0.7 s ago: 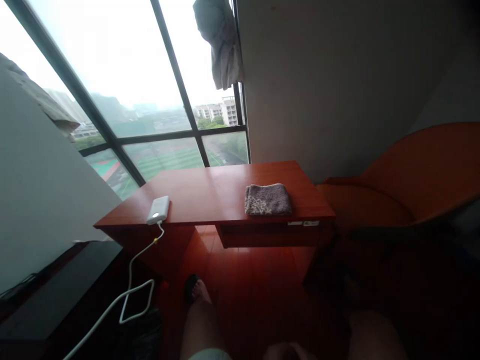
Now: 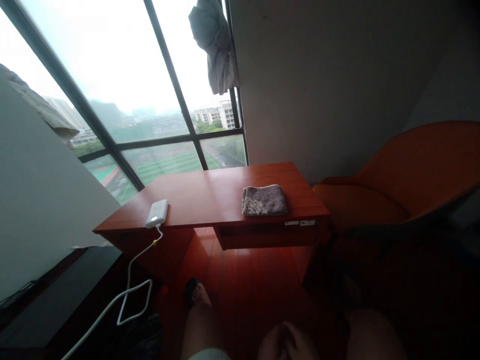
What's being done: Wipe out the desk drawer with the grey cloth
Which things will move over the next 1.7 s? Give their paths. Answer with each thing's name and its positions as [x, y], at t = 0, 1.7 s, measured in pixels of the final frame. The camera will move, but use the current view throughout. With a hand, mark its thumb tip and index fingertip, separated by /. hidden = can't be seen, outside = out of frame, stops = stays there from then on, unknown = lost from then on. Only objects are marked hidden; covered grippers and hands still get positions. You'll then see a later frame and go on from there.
left hand: [276, 318]/[273, 307] [279, 215]/[275, 197]
right hand: [286, 335]/[281, 325] [286, 245]/[284, 244]

